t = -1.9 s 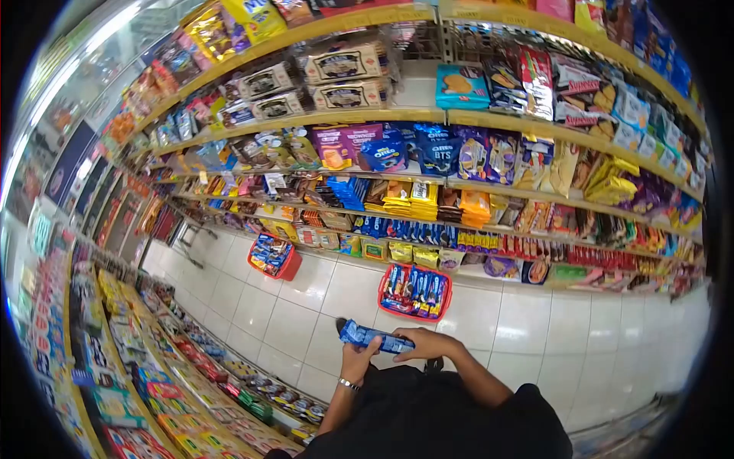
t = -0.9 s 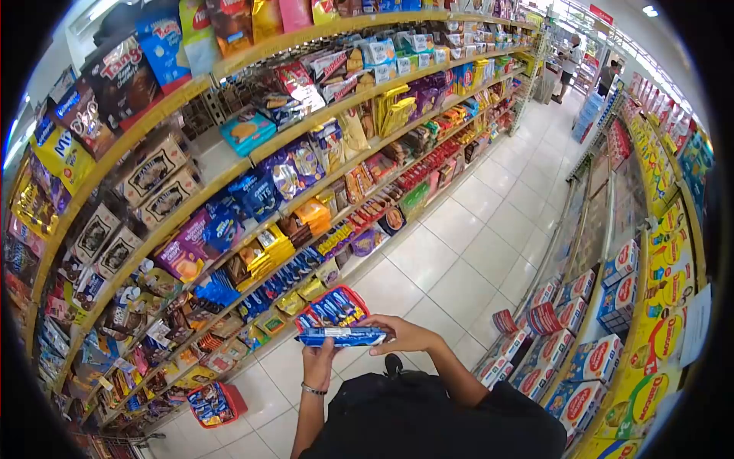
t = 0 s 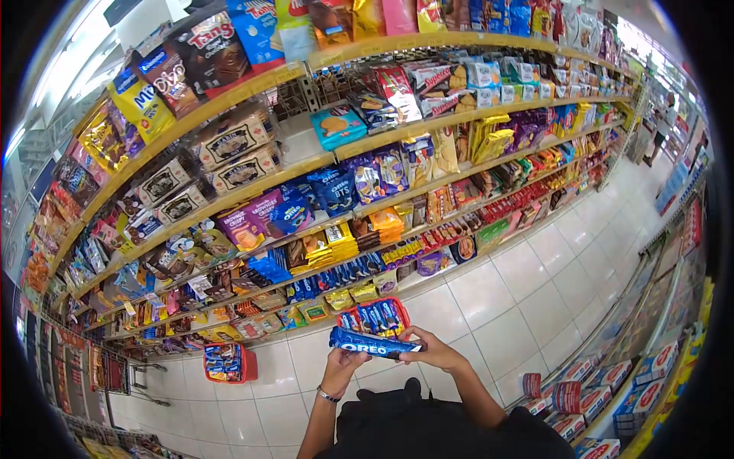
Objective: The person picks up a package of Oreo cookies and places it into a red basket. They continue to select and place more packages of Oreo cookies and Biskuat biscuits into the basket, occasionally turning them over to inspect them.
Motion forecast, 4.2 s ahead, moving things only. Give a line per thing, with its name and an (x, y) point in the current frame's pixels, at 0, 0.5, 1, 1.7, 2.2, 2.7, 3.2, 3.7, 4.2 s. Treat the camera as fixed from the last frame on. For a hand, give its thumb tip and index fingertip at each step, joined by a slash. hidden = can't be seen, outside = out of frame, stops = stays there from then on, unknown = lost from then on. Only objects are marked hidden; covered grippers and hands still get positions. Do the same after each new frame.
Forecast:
blue Oreo cookie pack: (374, 343) (354, 336) (343, 320) (361, 277) (349, 271) stops
blue Oreo cookie pack: hidden hidden hidden (364, 319) (364, 319) (364, 319) (364, 319) (362, 314) (352, 304)
left hand: (364, 354)/(360, 342) (331, 341)/(331, 333) (331, 317)/(324, 306) (363, 318)/(362, 313) (364, 324)/(360, 318) (365, 326)/(358, 316) (365, 320)/(357, 314) (365, 318)/(359, 316) (357, 308)/(354, 303)
right hand: (400, 358)/(398, 342) (383, 336)/(379, 331) (368, 318)/(364, 312) (367, 289)/(365, 281) (352, 284)/(350, 278) (346, 280)/(348, 276) (356, 292)/(357, 290) (368, 301)/(369, 299) (362, 316)/(359, 307)

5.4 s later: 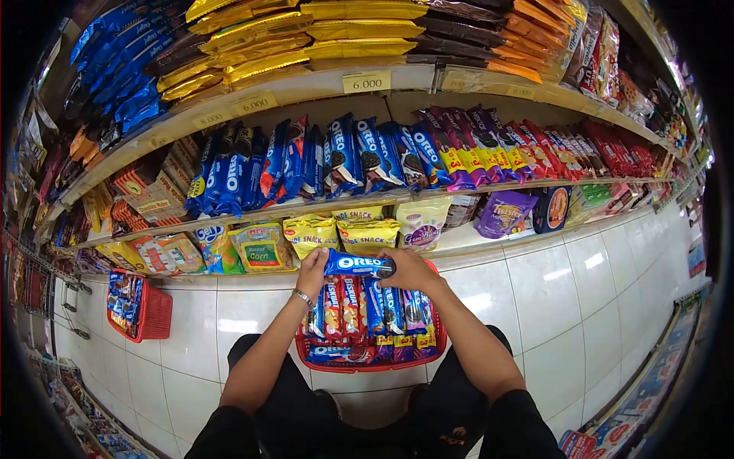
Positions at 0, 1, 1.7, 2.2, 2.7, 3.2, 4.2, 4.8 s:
blue Oreo cookie pack: (359, 265) (355, 255) (336, 257) (328, 267) (325, 291) (330, 300) (364, 270) (357, 261)
left hand: (325, 247)/(333, 257) (325, 247)/(326, 248) (325, 249)/(319, 241) (319, 250)/(309, 240) (345, 271)/(344, 262) (352, 302)/(358, 292) (352, 301)/(346, 282) (352, 280)/(340, 267)
right hand: (382, 284)/(382, 258) (373, 271)/(375, 244) (354, 278)/(353, 258) (343, 307)/(336, 275) (355, 262)/(350, 249) (354, 271)/(354, 266) (374, 258)/(383, 256) (383, 238)/(386, 248)

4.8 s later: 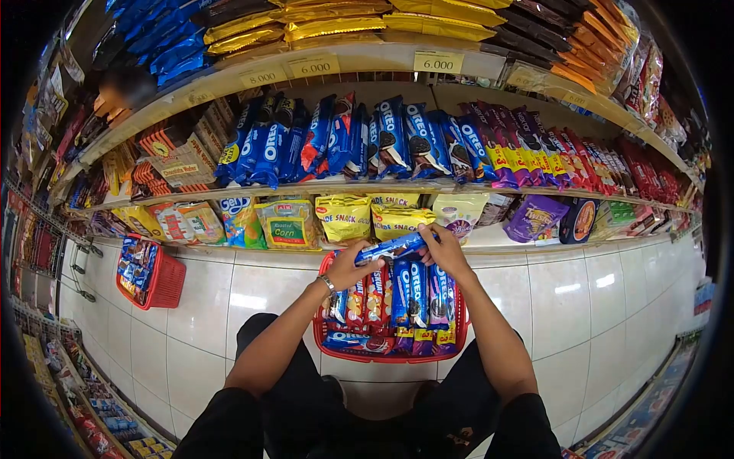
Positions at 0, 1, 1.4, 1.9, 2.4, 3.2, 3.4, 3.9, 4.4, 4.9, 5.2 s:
blue Oreo cookie pack: (391, 248) (391, 249) (382, 252) (376, 250) (379, 245) (381, 251) (382, 248) (467, 193) (451, 130) (445, 132) (444, 128)
left hand: (384, 267)/(372, 252) (391, 277)/(392, 261) (393, 271)/(387, 271) (389, 264)/(382, 265) (389, 260)/(385, 265) (387, 269)/(393, 258) (391, 274)/(395, 251) (384, 293)/(388, 270) (383, 293)/(386, 274) stops
right hand: (421, 227)/(421, 238) (411, 231)/(412, 224) (398, 243)/(397, 225) (396, 249)/(393, 228) (405, 239)/(408, 213) (396, 247)/(401, 227) (387, 290)/(389, 253) (450, 244)/(454, 192) (460, 160)/(480, 149) (436, 158)/(464, 137) (437, 147)/(464, 136)

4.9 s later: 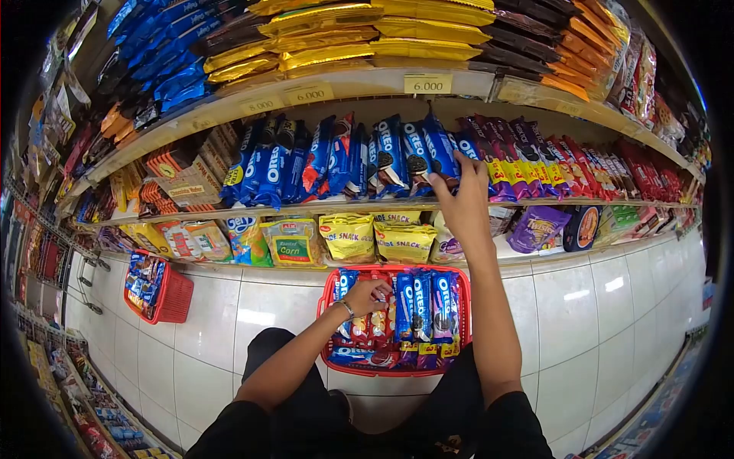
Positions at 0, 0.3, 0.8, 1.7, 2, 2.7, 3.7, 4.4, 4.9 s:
blue Oreo cookie pack: (345, 293) (345, 293) (345, 293) (345, 293) (345, 293) (336, 290) (370, 278) (359, 269) (357, 270)
left hand: (386, 306)/(389, 292) (388, 305)/(389, 292) (388, 304)/(388, 292) (376, 290)/(380, 282) (362, 268)/(358, 259) (367, 281)/(366, 258) (379, 297)/(381, 276) (366, 282)/(367, 260) (365, 279)/(371, 267)
right hand: (432, 176)/(459, 154) (433, 166)/(459, 152) (401, 198)/(404, 167) (407, 183)/(413, 161) (434, 179)/(436, 166) (428, 245)/(430, 239) (417, 312)/(417, 283) (407, 294)/(409, 266) (401, 284)/(419, 271)

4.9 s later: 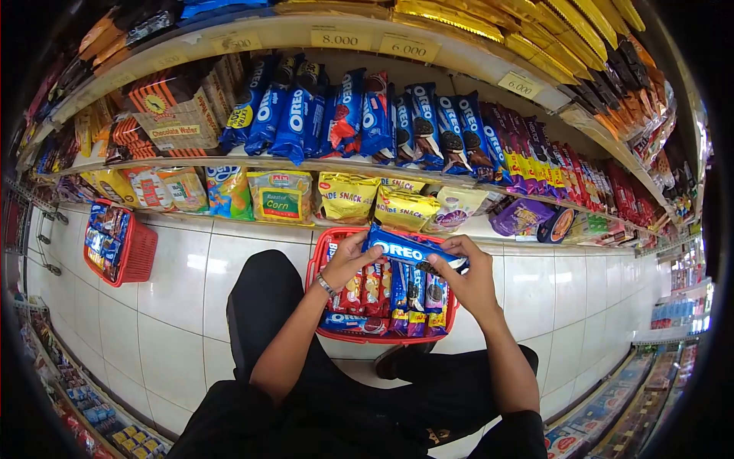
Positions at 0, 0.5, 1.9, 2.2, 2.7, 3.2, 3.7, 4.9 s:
blue Oreo cookie pack: (413, 250) (414, 251) (382, 240) (372, 246) (382, 253) (372, 270) (373, 272) (412, 257)
left hand: (381, 249)/(384, 235) (384, 239)/(396, 236) (347, 223)/(351, 219) (352, 224)/(356, 209) (368, 220)/(384, 226) (364, 227)/(381, 241) (380, 240)/(394, 253) (379, 245)/(393, 249)
right hand: (431, 261)/(444, 249) (430, 271)/(448, 238) (382, 272)/(383, 238) (367, 280)/(366, 251) (369, 289)/(370, 260) (371, 289)/(365, 271) (365, 299)/(362, 287) (459, 263)/(464, 249)

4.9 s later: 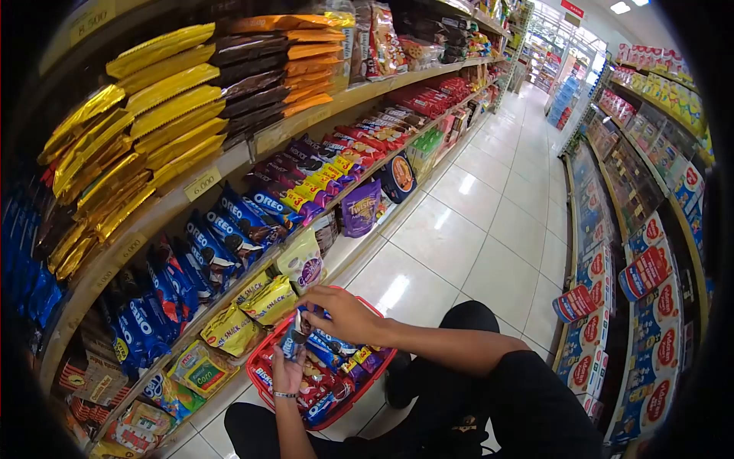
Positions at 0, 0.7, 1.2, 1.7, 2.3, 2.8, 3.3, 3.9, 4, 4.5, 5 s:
blue Oreo cookie pack: (295, 334) (297, 326) (299, 344) (267, 320) (223, 282) (203, 265) (195, 261) stops
blue Oreo cookie pack: hidden hidden hidden (296, 357) (296, 357) (296, 357) (296, 357) (296, 357) (296, 357) (294, 350) (275, 354)
left hand: (272, 346)/(286, 338) (287, 349)/(285, 334) (269, 350)/(274, 337) (276, 347)/(280, 337) (279, 352)/(279, 349) (276, 355)/(277, 352) (279, 355)/(280, 352) (273, 366)/(260, 363) (288, 360)/(276, 356) (325, 350)/(295, 346) (300, 347)/(302, 344)
right hand: (308, 316)/(301, 305) (297, 320)/(299, 289) (319, 363)/(307, 336) (288, 355)/(269, 324) (233, 295)/(231, 291) (216, 306)/(217, 282) (224, 321)/(213, 297) (304, 340)/(301, 332) (326, 336)/(326, 330) (332, 329)/(326, 322) (344, 361)/(332, 345)

